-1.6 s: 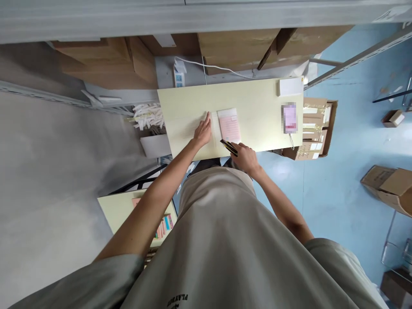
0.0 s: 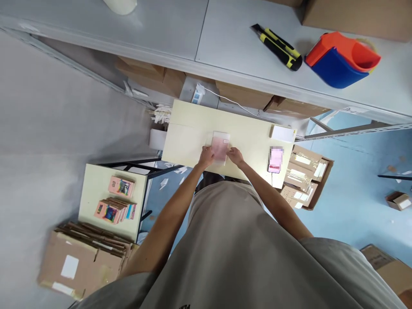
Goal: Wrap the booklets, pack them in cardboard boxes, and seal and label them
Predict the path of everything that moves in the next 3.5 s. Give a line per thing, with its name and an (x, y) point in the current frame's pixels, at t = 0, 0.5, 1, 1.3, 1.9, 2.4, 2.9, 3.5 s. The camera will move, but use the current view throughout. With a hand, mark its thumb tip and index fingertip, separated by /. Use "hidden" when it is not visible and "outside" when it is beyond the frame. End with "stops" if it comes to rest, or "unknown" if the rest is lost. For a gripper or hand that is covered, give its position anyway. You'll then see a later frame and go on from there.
pink booklet in translucent white wrap: (220, 147) (226, 148) (237, 143) (249, 140) (249, 136) (246, 153) (243, 152) (216, 144)
left hand: (213, 155)/(213, 149) (220, 158)/(220, 150) (227, 140)/(223, 135) (240, 146)/(238, 142) (239, 151)/(244, 143) (238, 153)/(234, 147) (231, 151)/(226, 142) (208, 151)/(208, 141)
right hand: (227, 152)/(227, 149) (229, 155)/(230, 155) (242, 151)/(249, 149) (260, 152)/(263, 148) (244, 149)/(240, 148) (265, 155)/(255, 158) (260, 154)/(248, 156) (230, 152)/(230, 143)

